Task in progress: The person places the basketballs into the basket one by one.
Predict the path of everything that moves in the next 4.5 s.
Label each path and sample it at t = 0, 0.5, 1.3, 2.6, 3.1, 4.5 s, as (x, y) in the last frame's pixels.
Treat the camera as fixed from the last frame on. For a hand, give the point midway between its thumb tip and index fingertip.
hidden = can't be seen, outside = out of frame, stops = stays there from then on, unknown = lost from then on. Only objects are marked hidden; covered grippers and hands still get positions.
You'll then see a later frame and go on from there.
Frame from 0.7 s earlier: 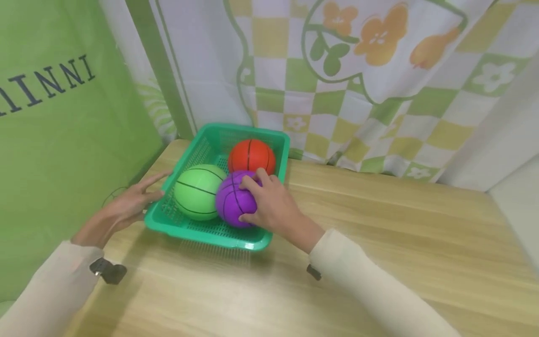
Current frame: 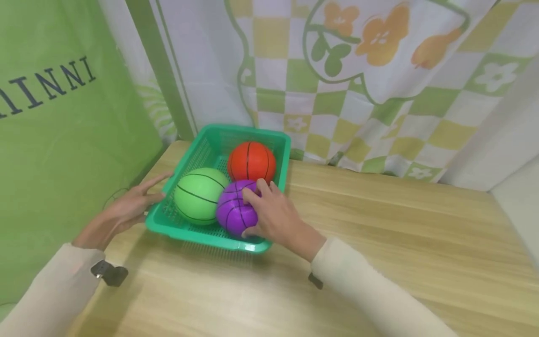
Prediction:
purple basketball: (241, 209) (241, 206) (245, 204) (243, 206) (236, 204) (245, 165)
right hand: (249, 218) (250, 214) (267, 203) (249, 206) (244, 200) (247, 167)

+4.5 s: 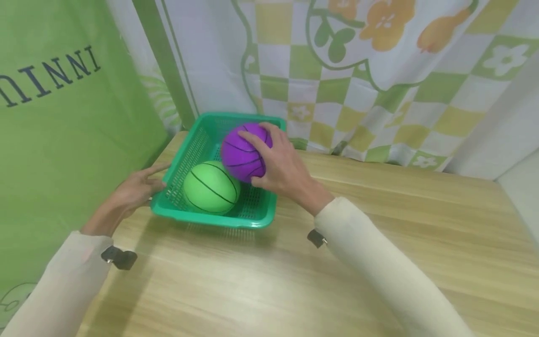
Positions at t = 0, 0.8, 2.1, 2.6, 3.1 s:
purple basketball: (248, 154) (240, 156) (249, 164) stops
right hand: (250, 156) (247, 154) (260, 170) (261, 176) (270, 167)

